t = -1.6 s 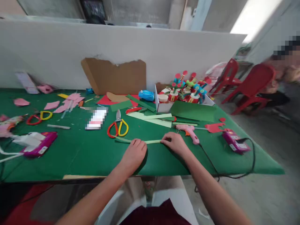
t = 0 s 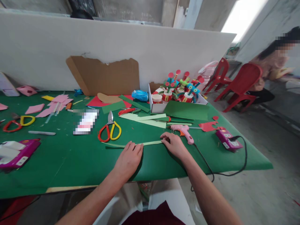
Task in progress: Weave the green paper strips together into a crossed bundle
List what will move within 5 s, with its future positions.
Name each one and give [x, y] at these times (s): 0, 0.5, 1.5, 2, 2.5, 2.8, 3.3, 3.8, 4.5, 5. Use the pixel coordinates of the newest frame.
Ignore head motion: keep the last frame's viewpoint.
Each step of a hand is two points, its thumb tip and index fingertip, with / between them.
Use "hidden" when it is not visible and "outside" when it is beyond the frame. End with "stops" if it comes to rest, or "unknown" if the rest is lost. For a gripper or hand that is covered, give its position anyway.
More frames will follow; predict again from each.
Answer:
folded light green paper strip: [137, 144] [137, 144] [136, 145] [136, 145] [137, 144] [136, 144] [140, 150] [144, 148] stops
left hand: [136, 152]/[144, 144] [136, 152]/[145, 145] [138, 153]/[143, 147] [137, 152]/[144, 145] [138, 151]/[145, 145] [139, 151]/[145, 144] [118, 149]/[121, 151] [118, 154]/[121, 154] [117, 153]/[120, 155] [117, 150]/[116, 154]
right hand: [163, 140]/[160, 139] [162, 140]/[162, 140] [140, 168]/[142, 145] [149, 162]/[150, 143] [159, 139]/[154, 135] [150, 140]/[145, 138] [137, 151]/[134, 146] [133, 152]/[133, 154] [134, 151]/[134, 153] [134, 148]/[136, 150]

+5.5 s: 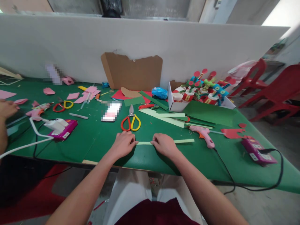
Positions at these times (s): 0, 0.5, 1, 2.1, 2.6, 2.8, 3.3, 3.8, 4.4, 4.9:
left hand: [137, 140]/[133, 144] [137, 140]/[133, 143] [137, 140]/[132, 143] [133, 134]/[136, 131] [147, 150]/[145, 136] [142, 149]/[140, 136] [148, 153]/[147, 138] [143, 152]/[142, 139] stops
right hand: [152, 142]/[154, 144] [152, 141]/[153, 143] [152, 141]/[150, 137] [141, 154]/[142, 139] [145, 152]/[143, 138] [143, 152]/[142, 138] [144, 151]/[142, 138] [146, 153]/[146, 139] [162, 153]/[158, 140] [176, 152]/[170, 140]

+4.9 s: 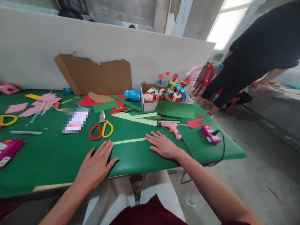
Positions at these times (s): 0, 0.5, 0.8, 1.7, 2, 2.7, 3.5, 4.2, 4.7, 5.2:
folded light green paper strip: [139, 139] [139, 139] [137, 138] [137, 138] [137, 137] [136, 138] [133, 138] [140, 138] [123, 123] [124, 124]
left hand: [115, 157]/[114, 144] [116, 156]/[114, 143] [119, 153]/[117, 140] [113, 153]/[116, 142] [107, 155]/[110, 145] [133, 147]/[136, 137] [103, 155]/[106, 144] [141, 144]/[143, 138] [128, 119]/[124, 118] [132, 123]/[128, 125]
right hand: [150, 148]/[144, 138] [153, 146]/[152, 132] [136, 152]/[137, 135] [153, 145]/[149, 135] [159, 145]/[157, 135] [136, 148]/[134, 137] [158, 143]/[157, 134] [138, 111]/[137, 106] [142, 108]/[139, 103] [141, 106]/[139, 102]

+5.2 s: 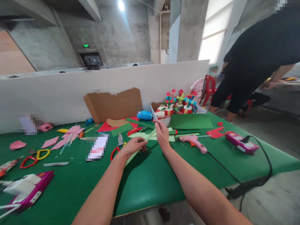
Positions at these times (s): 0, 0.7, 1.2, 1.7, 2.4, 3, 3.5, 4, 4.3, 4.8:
folded light green paper strip: [142, 144] [141, 145] [144, 153] [139, 136] [128, 134] [136, 142] [154, 167] [157, 173] stops
left hand: [150, 142]/[147, 144] [147, 136]/[146, 140] [151, 146]/[149, 150] [137, 129]/[139, 130] [129, 127]/[129, 128] [136, 131]/[137, 133] [137, 129]/[139, 134] [140, 133]/[137, 137] [136, 128]/[137, 134] [142, 132]/[139, 137]
right hand: [157, 123]/[153, 120] [143, 132]/[144, 134] [153, 124]/[155, 127] [142, 128]/[140, 137] [131, 152]/[134, 156] [143, 130]/[141, 131] [139, 136]/[138, 141] [137, 139]/[136, 142] [137, 139]/[136, 143] [137, 140]/[138, 145]

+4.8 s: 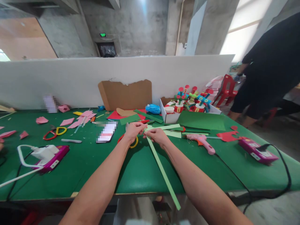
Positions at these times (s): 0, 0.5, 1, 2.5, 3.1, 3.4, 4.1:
folded light green paper strip: [160, 165] [155, 168] [154, 170] [154, 165] [153, 164] [155, 164] [156, 162]

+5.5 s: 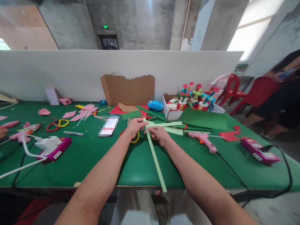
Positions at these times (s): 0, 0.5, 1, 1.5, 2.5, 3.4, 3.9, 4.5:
folded light green paper strip: [154, 154] [156, 151] [149, 142] [145, 136] [154, 148] [143, 134] [130, 126] [152, 150]
left hand: [150, 122]/[144, 125] [148, 121]/[142, 124] [142, 115]/[136, 120] [135, 111]/[131, 115] [148, 118]/[144, 122] [132, 110]/[129, 115] [114, 107]/[111, 112] [150, 118]/[144, 122]
right hand: [145, 127]/[145, 131] [144, 127]/[146, 132] [141, 131]/[145, 135] [143, 131]/[145, 135] [145, 126]/[146, 132] [140, 135]/[146, 138] [147, 143]/[152, 145] [146, 128]/[146, 133]

